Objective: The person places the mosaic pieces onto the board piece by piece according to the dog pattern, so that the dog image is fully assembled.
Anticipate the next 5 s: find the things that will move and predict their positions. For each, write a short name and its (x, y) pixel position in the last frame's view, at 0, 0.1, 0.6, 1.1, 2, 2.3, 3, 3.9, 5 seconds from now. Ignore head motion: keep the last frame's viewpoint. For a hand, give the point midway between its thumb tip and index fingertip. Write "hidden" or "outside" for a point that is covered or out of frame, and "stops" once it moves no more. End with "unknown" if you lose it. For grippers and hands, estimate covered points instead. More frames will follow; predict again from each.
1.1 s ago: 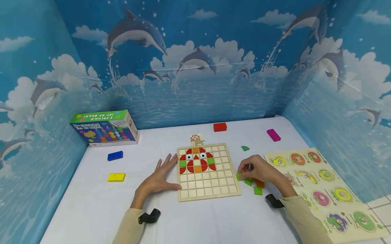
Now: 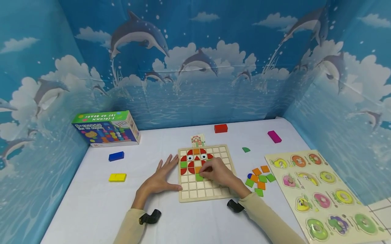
orange square tile: (257, 171) (257, 171) (257, 171) (257, 171) (257, 171) (257, 171) (245, 169) (207, 176) (207, 176)
right hand: (205, 175) (205, 175) (205, 177) (234, 172) (262, 171) (262, 171) (251, 166) (213, 173) (242, 168)

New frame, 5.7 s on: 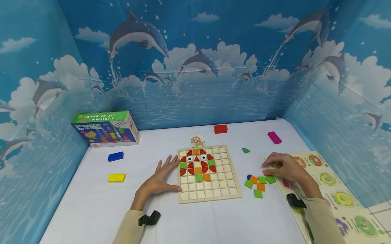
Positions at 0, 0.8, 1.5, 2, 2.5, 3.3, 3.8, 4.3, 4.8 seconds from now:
orange square tile: (267, 172) (267, 172) (266, 171) (244, 168) (220, 176) (214, 177) stops
right hand: (269, 169) (273, 171) (272, 171) (251, 165) (227, 173) (221, 175) (232, 157) (251, 149) (250, 152)

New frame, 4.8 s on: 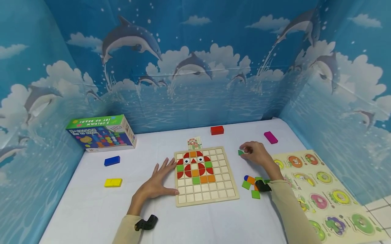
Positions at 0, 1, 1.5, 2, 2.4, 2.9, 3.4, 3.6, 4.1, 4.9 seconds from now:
teal quarter-circle tile: (241, 152) (227, 168) (220, 177) stops
small blue curved tile: (246, 178) (246, 178) (246, 178) (246, 178) (246, 178) (246, 178) (246, 178) (247, 178) (237, 166) (237, 166)
orange square tile: (256, 188) (256, 188) (256, 188) (256, 188) (256, 188) (256, 188) (256, 188) (256, 188) (257, 187) (245, 168)
right hand: (247, 153) (232, 164) (223, 175) (222, 176) (227, 169) (248, 175) (250, 177) (251, 178) (264, 188) (270, 185)

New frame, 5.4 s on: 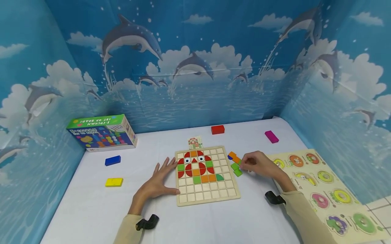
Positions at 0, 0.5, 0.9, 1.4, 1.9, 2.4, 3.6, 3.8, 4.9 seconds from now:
small blue curved tile: (230, 157) (230, 157) (230, 159) (229, 162) (229, 165) (228, 178) stops
right hand: (247, 167) (236, 158) (236, 158) (237, 160) (234, 164) (232, 175) (231, 178) (231, 179) (235, 174)

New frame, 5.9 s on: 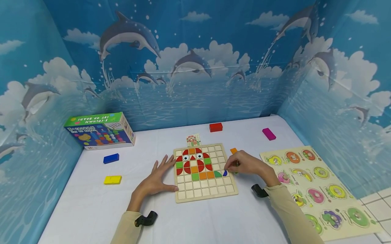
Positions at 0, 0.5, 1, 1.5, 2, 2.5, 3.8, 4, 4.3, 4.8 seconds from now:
green square tile: (236, 169) (236, 168) (236, 169) (229, 171) (200, 183) (197, 185) stops
right hand: (232, 170) (241, 169) (242, 170) (234, 169) (206, 180) (201, 183) (240, 150) stops

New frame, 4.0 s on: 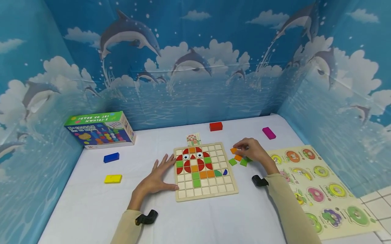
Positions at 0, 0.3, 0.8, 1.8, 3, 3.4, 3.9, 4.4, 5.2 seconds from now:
orange square tile: (234, 150) (235, 152) (236, 152) (208, 176) (203, 182) stops
right hand: (241, 150) (241, 151) (243, 150) (215, 172) (209, 183) (210, 183) (221, 168) (243, 157) (245, 155)

